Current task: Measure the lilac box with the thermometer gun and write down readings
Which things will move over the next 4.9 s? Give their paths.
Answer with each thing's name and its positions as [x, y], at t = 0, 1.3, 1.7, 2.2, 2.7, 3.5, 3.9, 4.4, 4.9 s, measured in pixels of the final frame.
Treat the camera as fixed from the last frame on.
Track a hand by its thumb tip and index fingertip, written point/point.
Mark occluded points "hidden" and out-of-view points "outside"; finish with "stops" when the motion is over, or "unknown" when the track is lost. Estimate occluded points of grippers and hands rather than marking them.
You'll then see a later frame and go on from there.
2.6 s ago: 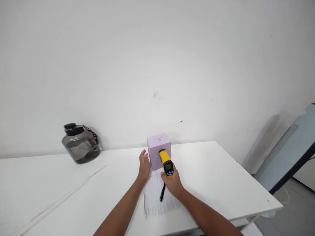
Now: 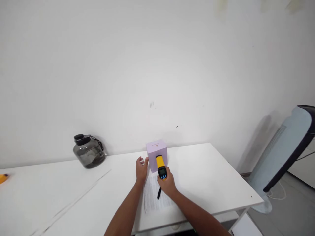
yellow infrared thermometer gun: [161, 168] [186, 154] [187, 159] stops
black pen: [159, 192] [159, 192] [159, 192] [172, 188] [185, 182] [181, 178] stops
sheet of paper with writing: [158, 194] [158, 194] [169, 191] [166, 193] stops
left hand: [146, 155]/[142, 156] [161, 166]/[153, 157] stops
right hand: [158, 176]/[161, 172] [186, 156]/[190, 148] [185, 192]/[185, 183] [182, 177]/[175, 177] [180, 180]/[179, 188] [175, 185]/[187, 194] [175, 186]/[187, 194] [174, 187]/[188, 193] [175, 184]/[186, 193]

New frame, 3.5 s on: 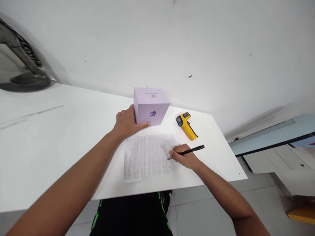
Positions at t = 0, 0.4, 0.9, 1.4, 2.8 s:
black pen: [187, 151] [187, 152] [187, 151] [188, 150] [168, 149]
right hand: [165, 152]/[176, 162] [165, 153]/[177, 162] [165, 153]/[177, 162] [166, 151]/[175, 161] [170, 142]/[163, 135]

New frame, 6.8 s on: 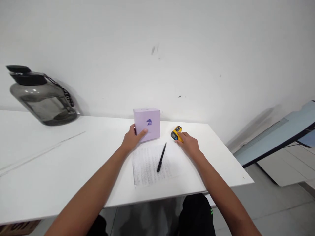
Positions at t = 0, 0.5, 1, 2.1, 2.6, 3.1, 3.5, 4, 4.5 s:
black pen: [161, 158] [149, 154] [189, 159] [186, 156] [186, 156] [187, 155] [187, 154] [191, 160] [162, 156]
right hand: [177, 140]/[176, 134] [162, 151]/[159, 152] [171, 151]/[174, 164] [170, 156]/[175, 166] [170, 155]/[175, 165] [170, 155]/[176, 164] [169, 154]/[176, 164] [171, 151]/[173, 156] [170, 154]/[169, 147]

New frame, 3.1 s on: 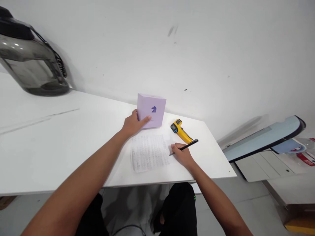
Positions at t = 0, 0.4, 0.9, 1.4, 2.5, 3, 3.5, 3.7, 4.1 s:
black pen: [185, 147] [185, 147] [188, 152] [159, 145] stops
right hand: [169, 145]/[173, 154] [169, 144]/[174, 154] [171, 141]/[171, 146] [168, 144]/[168, 138] [175, 132]/[180, 126] stops

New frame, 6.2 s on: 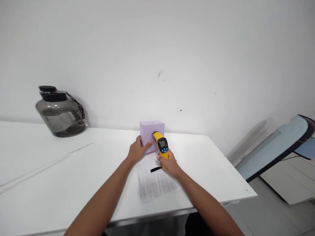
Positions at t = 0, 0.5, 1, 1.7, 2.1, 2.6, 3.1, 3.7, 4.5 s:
yellow infrared thermometer gun: [161, 145] [161, 145] [163, 144] [188, 142] [188, 141] [185, 138] [179, 142] [177, 145] [177, 145]
black pen: [160, 168] [160, 168] [160, 168] [160, 168] [160, 168] [160, 168] [160, 168] [160, 168] [188, 163]
left hand: [152, 140]/[144, 137] [152, 141]/[144, 138] [152, 143]/[136, 131] unknown
right hand: [155, 156]/[160, 154] [153, 155]/[159, 153] [154, 155]/[159, 153] [177, 141]/[179, 142] [175, 141]/[177, 143] [176, 140]/[179, 138] [172, 145]/[175, 142] [171, 153]/[169, 148] [173, 156]/[174, 171]

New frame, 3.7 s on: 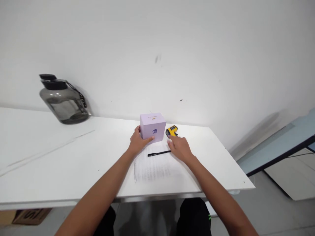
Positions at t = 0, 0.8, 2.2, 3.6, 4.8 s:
black pen: [160, 153] [182, 151] [180, 149] [169, 156] [153, 149]
left hand: [154, 137]/[141, 126] [155, 135]/[144, 124] [156, 135]/[145, 123] [156, 135]/[146, 123] [150, 126]/[145, 123]
right hand: [168, 143]/[167, 138] [168, 145]/[169, 159] [165, 151]/[172, 161] [167, 154]/[165, 151] [171, 139]/[175, 135]

